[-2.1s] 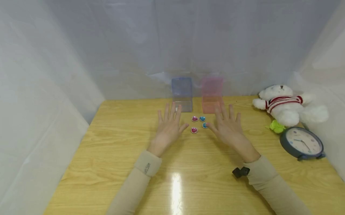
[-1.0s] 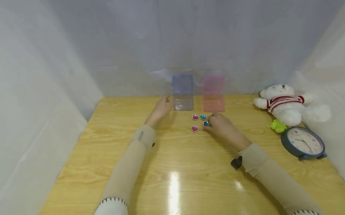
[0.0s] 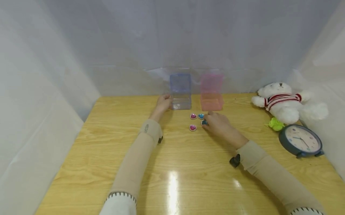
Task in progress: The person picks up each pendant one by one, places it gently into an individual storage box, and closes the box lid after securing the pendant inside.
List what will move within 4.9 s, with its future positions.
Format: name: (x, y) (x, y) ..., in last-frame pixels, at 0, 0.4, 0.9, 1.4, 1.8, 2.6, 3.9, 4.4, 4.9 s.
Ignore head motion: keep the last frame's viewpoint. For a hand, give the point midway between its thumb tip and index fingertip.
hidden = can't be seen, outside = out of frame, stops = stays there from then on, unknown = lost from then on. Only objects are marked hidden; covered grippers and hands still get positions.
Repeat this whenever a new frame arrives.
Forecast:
blue heart pendant: (204, 122) (204, 122) (199, 125) (199, 124) (200, 124) (200, 112) (186, 98) (182, 97) (180, 97)
right hand: (199, 124) (198, 123) (196, 120) (191, 126) (194, 126) (192, 113) (179, 100) (175, 99) (173, 99)

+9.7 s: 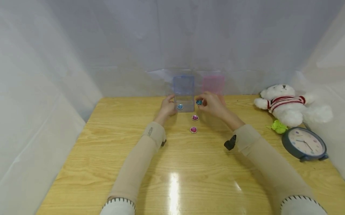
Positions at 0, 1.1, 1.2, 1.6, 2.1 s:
blue heart pendant: (199, 102) (190, 97) stops
right hand: (192, 104) (183, 98) (183, 98) (181, 100) (180, 101)

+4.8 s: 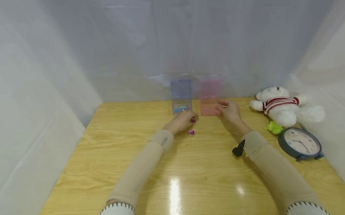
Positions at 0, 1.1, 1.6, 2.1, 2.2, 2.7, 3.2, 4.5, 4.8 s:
magenta heart pendant: (193, 120) (192, 121) (193, 118) (196, 110) (196, 109) (201, 104) (204, 103) (203, 111) (203, 111)
left hand: (191, 119) (190, 121) (192, 118) (194, 111) (195, 110) (198, 105) (200, 104) (199, 103) (197, 107)

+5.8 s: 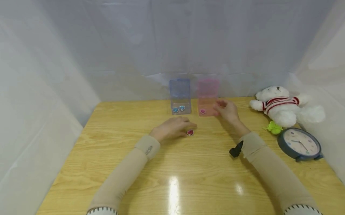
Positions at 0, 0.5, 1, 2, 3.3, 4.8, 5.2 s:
magenta heart pendant: (190, 132) (190, 132) (189, 132) (188, 131) (191, 117) (205, 102) (208, 102)
left hand: (187, 131) (186, 133) (185, 132) (185, 132) (189, 119) (203, 102) (206, 103)

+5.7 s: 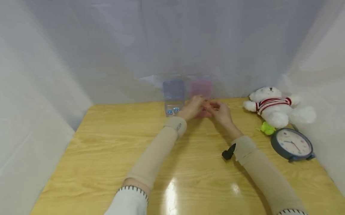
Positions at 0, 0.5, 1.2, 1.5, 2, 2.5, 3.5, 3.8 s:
translucent pink hinged box: (202, 97) (202, 97) (202, 99) (202, 100) (203, 104) stops
left hand: (203, 106) (194, 99) (187, 89) (189, 89) (191, 95) (191, 101) (171, 87) (157, 89)
right hand: (203, 105) (203, 105) (207, 89) (206, 87) (207, 95) (205, 98) (197, 89) (181, 87)

